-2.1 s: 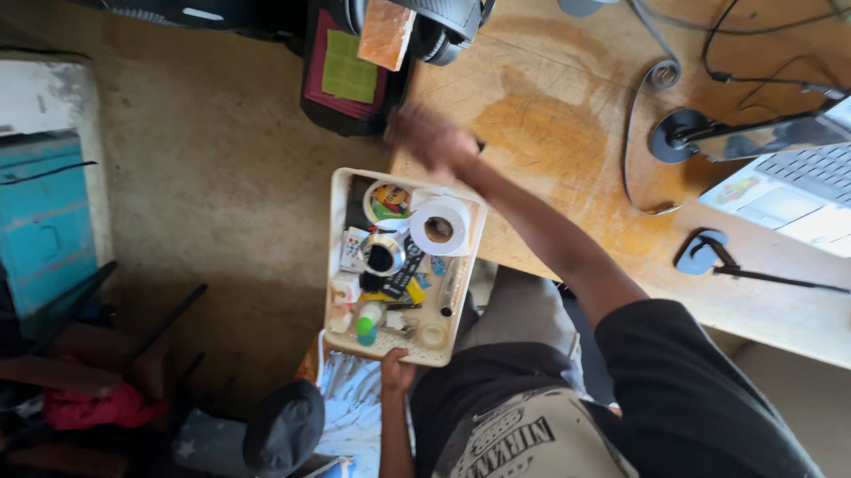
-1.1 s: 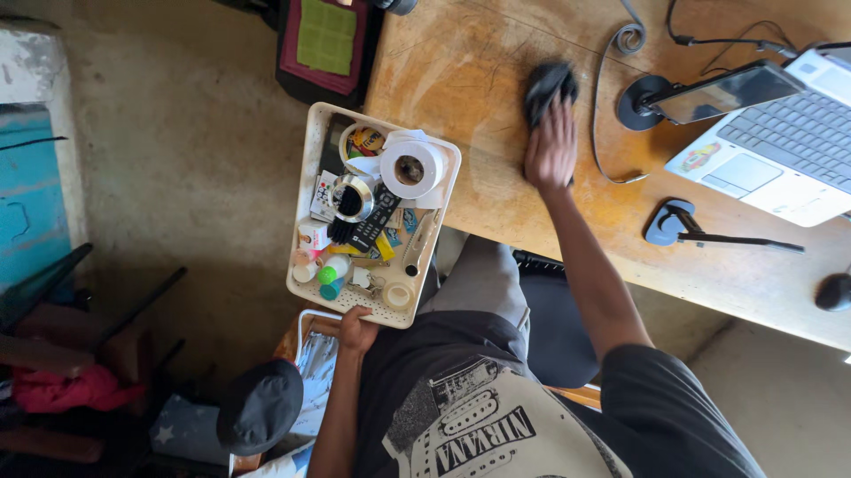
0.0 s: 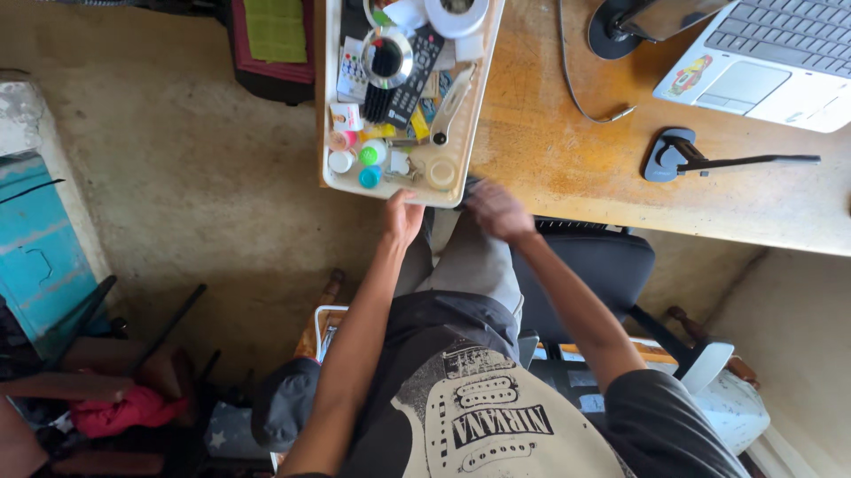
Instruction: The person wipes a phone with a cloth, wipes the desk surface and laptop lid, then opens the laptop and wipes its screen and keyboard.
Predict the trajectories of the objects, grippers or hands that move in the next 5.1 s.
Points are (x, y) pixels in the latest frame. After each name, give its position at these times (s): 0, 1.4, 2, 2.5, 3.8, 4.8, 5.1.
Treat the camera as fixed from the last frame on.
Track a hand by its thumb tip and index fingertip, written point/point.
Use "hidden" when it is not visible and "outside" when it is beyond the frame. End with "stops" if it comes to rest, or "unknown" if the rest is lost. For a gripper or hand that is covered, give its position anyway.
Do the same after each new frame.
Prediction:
white plastic tray of small items: (407, 82) (401, 85) (387, 94) (395, 76) stops
black cloth: (472, 193) (303, 215) (528, 128) (514, 160) (620, 195) (597, 177) (552, 186)
phone on stand with rectangular base: (711, 159) (711, 159) (711, 159) (711, 159) (665, 159) (624, 140) (567, 146)
phone on stand with round base: (649, 19) (649, 19) (649, 19) (649, 19) (588, 45) stops
left hand: (413, 192)/(412, 174) (405, 191)/(413, 189) (404, 191)/(418, 197) (554, 99)/(527, 45) (595, 64)/(594, 52) (583, 69)/(581, 58) (583, 72)/(577, 66)
right hand: (477, 211)/(471, 199) (320, 228)/(295, 217) (519, 155)/(532, 127) (526, 181)/(517, 160) (647, 161)/(698, 164) (609, 150)/(660, 147) (557, 163)/(604, 148)

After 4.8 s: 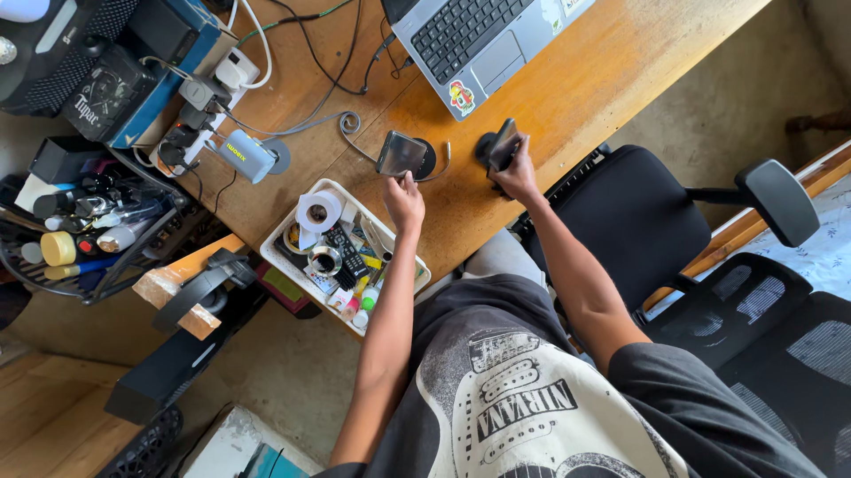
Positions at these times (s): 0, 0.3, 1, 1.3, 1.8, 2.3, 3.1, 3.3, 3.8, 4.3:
black cloth: (501, 187) (480, 222) (462, 254) (474, 236) (504, 98) (452, 41) (454, 36) (453, 28) outside outside
phone on stand with rectangular base: (500, 145) (470, 189) (441, 230) (468, 202) stops
phone on stand with round base: (404, 155) (407, 157) (434, 146) stops
left hand: (410, 172)/(404, 169) (411, 174)/(407, 173) (395, 219)/(384, 207) (382, 257)/(373, 245) (483, 33)/(466, 20) (421, 0)/(426, 11) outside/(424, 6) outside/(425, 9) outside/(430, 20) outside
right hand: (490, 168)/(516, 134) (468, 208)/(484, 172) (438, 251)/(449, 198) (472, 239)/(471, 217) (509, 78)/(505, 75) (455, 9)/(457, 22) outside outside outside outside

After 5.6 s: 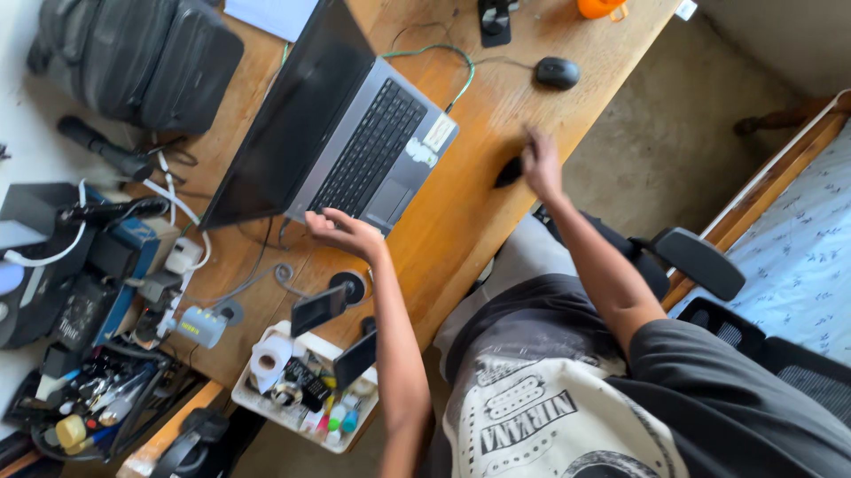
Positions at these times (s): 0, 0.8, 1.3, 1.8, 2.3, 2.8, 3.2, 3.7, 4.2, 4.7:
black cloth: (511, 171) (599, 70) (522, 72) (542, 126) (505, 143) (503, 77) (502, 19) (472, 33) (588, 97) (659, 47)
black computer mouse: (556, 73) (539, 113) (515, 191) (479, 220) stops
empty black slotted phone stand: (496, 20) (496, 20) (496, 20) (496, 20) (494, 44) (481, 0) outside outside (514, 10) outside
orange plastic mug: (601, 7) (601, 7) (601, 7) (601, 7) (601, 7) (601, 7) (601, 7) (601, 7) (601, 7) (624, 33)
left hand: (329, 210)/(308, 211) (539, 119)/(548, 95) (517, 193)/(524, 175) (520, 123)/(514, 117) (483, 44)/(481, 49) (464, 47)/(464, 43) (454, 38)/(455, 36) (454, 26)/(456, 26) (484, 48)/(482, 47) (592, 72)/(571, 80)
right hand: (527, 149)/(527, 126) (595, 88)/(591, 65) (527, 93)/(506, 72) (539, 146)/(524, 126) (526, 157)/(507, 139) outside (503, 50)/(493, 26) (481, 65)/(470, 41) (603, 108)/(591, 89) (674, 51)/(657, 39)

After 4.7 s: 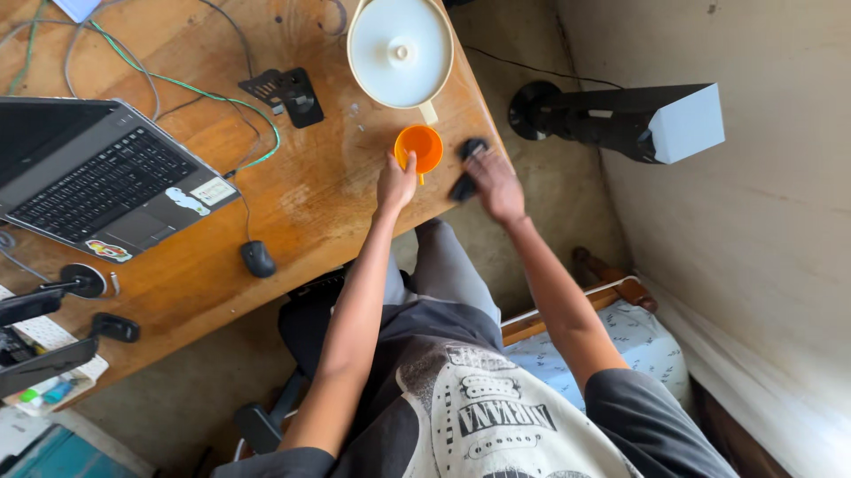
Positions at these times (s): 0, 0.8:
black cloth: (468, 169) (415, 130)
orange plastic mug: (418, 149) (351, 163)
left hand: (408, 156)/(395, 149) (353, 179)/(351, 175)
right hand: (480, 178)/(469, 159) (393, 153)/(383, 126)

